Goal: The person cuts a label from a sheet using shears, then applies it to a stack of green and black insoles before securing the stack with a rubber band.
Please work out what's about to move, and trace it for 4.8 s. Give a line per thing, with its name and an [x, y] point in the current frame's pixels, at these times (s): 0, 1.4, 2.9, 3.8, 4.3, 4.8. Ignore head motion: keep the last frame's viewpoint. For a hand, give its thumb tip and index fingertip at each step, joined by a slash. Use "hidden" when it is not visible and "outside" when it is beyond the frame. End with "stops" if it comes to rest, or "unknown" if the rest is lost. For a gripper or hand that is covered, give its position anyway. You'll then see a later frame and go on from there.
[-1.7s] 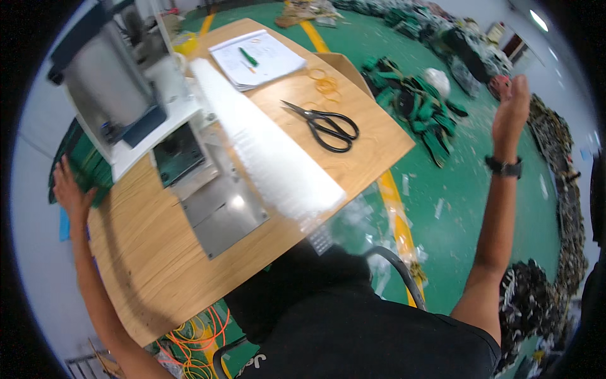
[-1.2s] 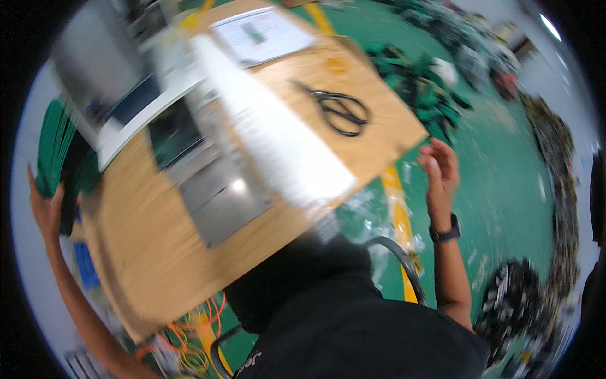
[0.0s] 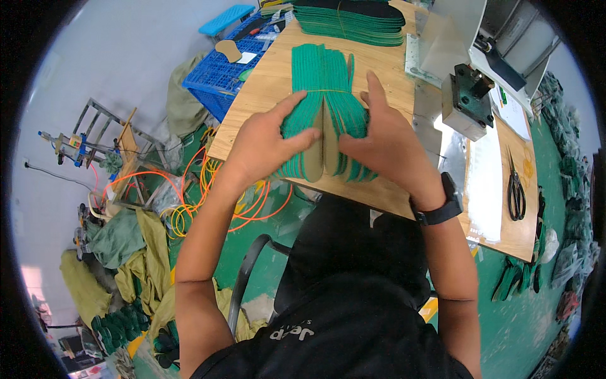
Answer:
stack of black-topped green insoles: [345, 112] [394, 132] [375, 162] [381, 159] [383, 166] [398, 177]
banded stack of tan-topped green insoles: [305, 112] [305, 51] stops
left hand: [317, 135]/[302, 96] [354, 191]/[370, 121] [318, 165]/[318, 123] [317, 161]/[307, 116] [317, 159]/[313, 117] [315, 108]/[324, 102]
right hand: [338, 139]/[371, 83] [382, 193]/[400, 144] [421, 193]/[432, 149] [428, 197]/[445, 147] [431, 196]/[448, 158] [465, 179]/[467, 164]

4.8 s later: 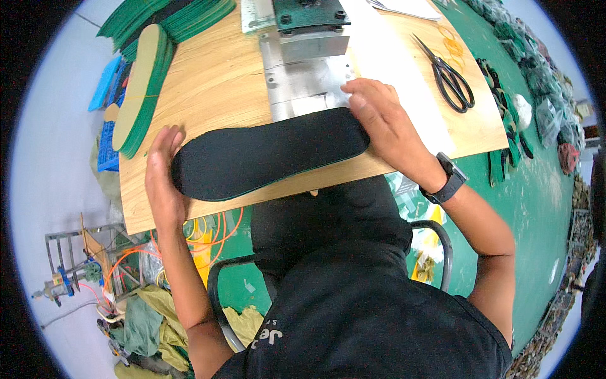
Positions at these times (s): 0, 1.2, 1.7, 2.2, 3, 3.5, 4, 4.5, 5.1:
stack of black-topped green insoles: [270, 153] [263, 108] [254, 91] [255, 86] stops
black shears: [448, 78] [448, 78] [448, 78] [448, 78] [448, 78] [448, 78] [448, 78] [456, 86] [417, 203]
clear strip of printed labels: hidden hidden hidden hidden [373, 121] [367, 119] [373, 141] [360, 144] [353, 148]
left hand: [152, 151]/[169, 129] [209, 155]/[169, 93] [203, 126]/[169, 76] [176, 156]/[166, 134] [363, 127]/[367, 111] [361, 126]/[361, 109] [374, 129]/[378, 114] [362, 137]/[366, 133] [351, 137]/[360, 142]
right hand: [352, 106]/[350, 85] [342, 108]/[348, 60] [329, 84]/[339, 52] [390, 65]/[399, 50] [362, 66]/[361, 60] [358, 63]/[356, 60] [402, 100]/[408, 97] [459, 93]/[465, 72] [427, 258]/[404, 182]

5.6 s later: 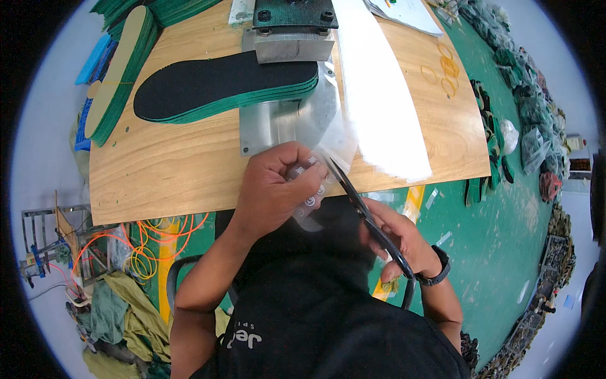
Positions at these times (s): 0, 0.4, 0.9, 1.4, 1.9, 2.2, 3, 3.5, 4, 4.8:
black shears: [369, 218] [365, 226] [452, 123] [443, 97] stops
clear strip of printed labels: [311, 185] [306, 193] [345, 218] [297, 214] [295, 143] [297, 127] [295, 133] [291, 130] [292, 129] [291, 138]
blank clear film offcut: [337, 140] [343, 152] [339, 182] [335, 210] [332, 236] stops
left hand: [323, 169]/[319, 175] [321, 180]/[314, 185] [329, 233]/[328, 226] [284, 202]/[298, 188] [230, 79]/[226, 46] [242, 102]/[238, 54] [238, 105]/[237, 55] [229, 91]/[231, 64] [199, 79]/[201, 76] [221, 88]/[214, 74]
right hand: [382, 288]/[357, 200] [374, 282]/[350, 213] [453, 127]/[465, 112] [300, 236]/[307, 216] [297, 116]/[288, 135] [296, 85]/[288, 103] [295, 84]/[286, 97] [298, 101]/[291, 119] [296, 91]/[288, 106] [295, 89]/[286, 108]

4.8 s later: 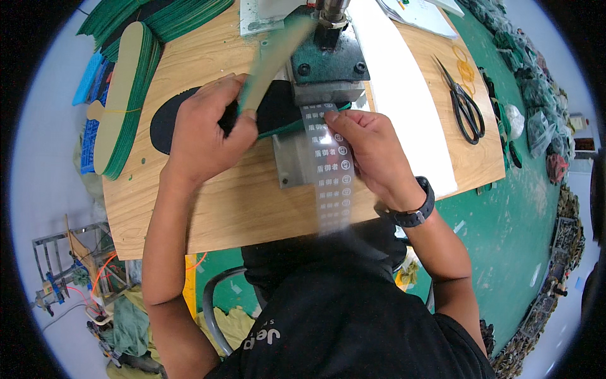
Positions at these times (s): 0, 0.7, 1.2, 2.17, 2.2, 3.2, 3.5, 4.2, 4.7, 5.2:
clear strip of printed labels: [330, 166] [332, 172] [334, 160] [336, 167] [337, 167] [345, 183] [332, 165] [330, 174] [333, 169] [350, 168]
left hand: [252, 116]/[242, 100] [212, 93]/[212, 57] [222, 97]/[228, 81] [273, 129]/[258, 80] [274, 131]/[259, 80] [224, 85]/[224, 84] [235, 82]/[230, 76] [257, 108]/[247, 83] [270, 127]/[252, 85] [237, 101]/[229, 92]
right hand: [331, 114]/[323, 135] [342, 159]/[336, 172] [333, 114]/[329, 134] [337, 112]/[333, 129] [340, 111]/[335, 128] [373, 115]/[359, 122] [337, 114]/[335, 134] [333, 112]/[328, 135] [342, 117]/[336, 133] [367, 112]/[356, 120]

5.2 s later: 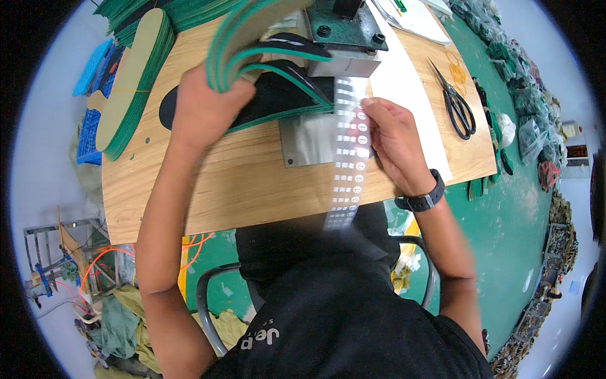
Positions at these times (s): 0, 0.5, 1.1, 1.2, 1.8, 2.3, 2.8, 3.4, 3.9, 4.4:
clear strip of printed labels: [350, 153] [315, 162] [333, 156] [334, 155] [330, 158] [351, 158] [337, 157] [335, 154] [336, 156] [343, 158]
left hand: [249, 82]/[241, 75] [227, 73]/[226, 76] [229, 72]/[227, 75] [226, 75]/[224, 79] [271, 113]/[267, 48] [249, 86]/[243, 78] [228, 72]/[223, 65] [231, 75]/[228, 71] [253, 96]/[244, 73] [270, 113]/[257, 85]
right hand: [367, 102]/[357, 109] [343, 104]/[339, 123] [340, 98]/[340, 118] [339, 98]/[339, 118] [344, 97]/[343, 127] [368, 107]/[362, 123] [364, 105]/[355, 123] [334, 103]/[340, 123] [336, 105]/[342, 128] [351, 110]/[346, 125]

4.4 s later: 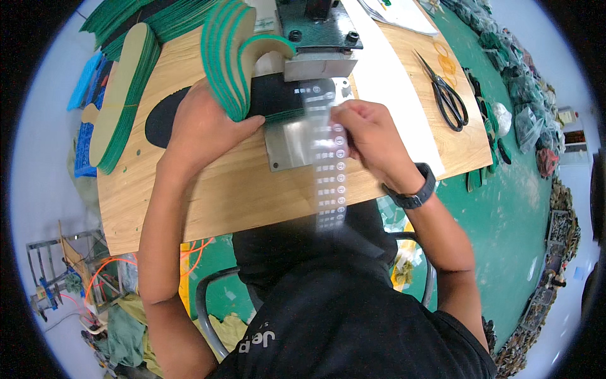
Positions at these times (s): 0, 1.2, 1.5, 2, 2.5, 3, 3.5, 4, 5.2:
stack of black-topped green insoles: [244, 97] [241, 97] [248, 99] [232, 102] [231, 104] [240, 100] [241, 96] [229, 105] [243, 99]
clear strip of printed labels: [330, 159] [322, 158] [323, 156] [323, 151] [324, 151] [323, 157] [340, 150] [321, 147] [334, 145]
left hand: [256, 118]/[241, 91] [232, 99]/[225, 72] [254, 119]/[245, 55] [223, 94]/[217, 80] [220, 89]/[213, 79] [232, 103]/[212, 72] [250, 114]/[236, 58] [219, 93]/[210, 85] [248, 124]/[230, 57]
right hand: [336, 110]/[333, 126] [325, 101]/[330, 129] [331, 105]/[334, 132] [332, 104]/[337, 125] [324, 110]/[331, 129] [325, 109]/[333, 130] [361, 112]/[358, 129] [324, 110]/[329, 130] [366, 112]/[360, 126]

